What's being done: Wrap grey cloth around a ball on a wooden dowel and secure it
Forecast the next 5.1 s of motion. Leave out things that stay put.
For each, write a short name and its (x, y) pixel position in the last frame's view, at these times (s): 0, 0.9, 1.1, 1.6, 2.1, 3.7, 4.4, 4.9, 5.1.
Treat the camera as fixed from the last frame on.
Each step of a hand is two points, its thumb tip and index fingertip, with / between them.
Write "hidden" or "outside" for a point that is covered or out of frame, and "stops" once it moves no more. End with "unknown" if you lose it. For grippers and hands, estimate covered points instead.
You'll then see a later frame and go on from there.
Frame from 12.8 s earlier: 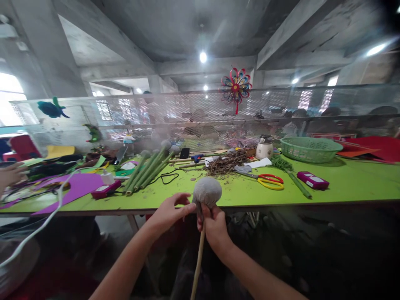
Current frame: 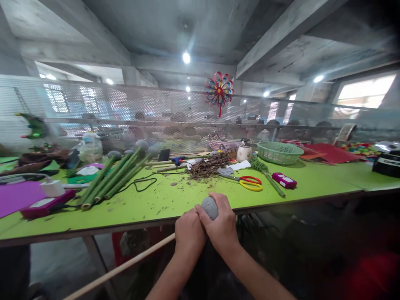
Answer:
grey cloth-covered ball on a wooden dowel: (209, 209) (207, 218) (206, 228) (197, 231) (203, 232) hidden (172, 199) (167, 202) (166, 196)
left hand: (199, 215)/(201, 220) (198, 225)/(200, 225) (198, 233)/(201, 235) (194, 235)/(197, 234) (205, 236)/(207, 247) unknown
right hand: (202, 206)/(209, 195) (198, 211)/(202, 200) (196, 218)/(201, 216) (192, 214)/(193, 220) (194, 231)/(197, 215) (215, 205)/(207, 193) (193, 210)/(192, 208) (191, 222)/(195, 229) (188, 227)/(189, 232)

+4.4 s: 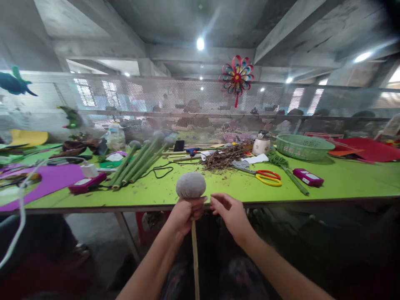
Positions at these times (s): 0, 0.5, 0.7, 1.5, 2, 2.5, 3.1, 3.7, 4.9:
grey cloth-covered ball on a wooden dowel: (191, 187) (185, 189) (184, 183) (179, 185) (178, 185) (178, 189) (181, 192) (180, 191) (188, 193)
left hand: (210, 199)/(200, 206) (204, 199)/(191, 207) (203, 194)/(190, 203) (195, 192)/(200, 193) (194, 191)/(201, 191) (195, 195)/(195, 196) (202, 198)/(194, 204) (201, 199)/(194, 200) (210, 197)/(203, 200)
right hand: (211, 199)/(209, 196) (208, 209)/(211, 216) (205, 213)/(206, 218) (186, 207)/(184, 206) (185, 200)/(187, 204) (189, 214)/(187, 213) (192, 224)/(189, 221) (189, 213)/(186, 213) (201, 225)/(197, 227)

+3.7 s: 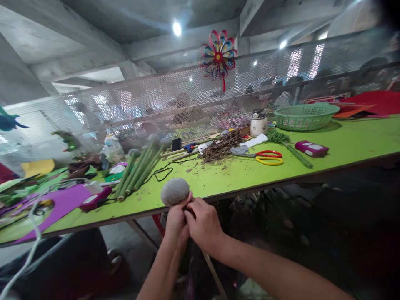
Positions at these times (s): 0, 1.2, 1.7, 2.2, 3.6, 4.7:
grey cloth-covered ball on a wooden dowel: (175, 193) (184, 193) (190, 188) (203, 182) (202, 193) (180, 186)
left hand: (197, 196)/(191, 198) (206, 193)/(201, 197) (213, 191)/(203, 206) (224, 196)/(213, 194) (223, 206)/(212, 208) (190, 192)/(196, 195)
right hand: (188, 212)/(185, 212) (202, 220)/(199, 223) (210, 226)/(205, 232) (225, 196)/(223, 167) (211, 204)/(198, 177) (195, 209)/(186, 210)

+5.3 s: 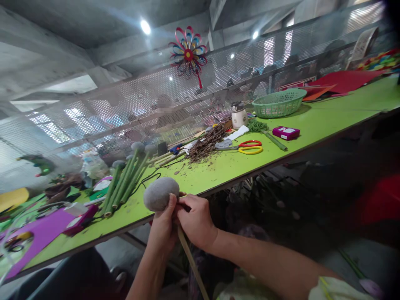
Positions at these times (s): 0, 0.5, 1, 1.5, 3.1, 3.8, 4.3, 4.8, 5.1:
grey cloth-covered ball on a wooden dowel: (161, 194) (162, 194) (162, 194) (157, 195) (168, 195) (168, 195) (156, 205) (146, 207) (192, 200)
left hand: (176, 197)/(181, 197) (171, 196)/(181, 195) stops
right hand: (177, 205)/(171, 211) (174, 214)/(171, 217) (178, 210)/(173, 211) (175, 213)/(172, 216) (181, 232)/(181, 226) (182, 232)/(182, 230) (194, 216)/(194, 222) (191, 211)/(188, 210) (196, 214)/(200, 175)

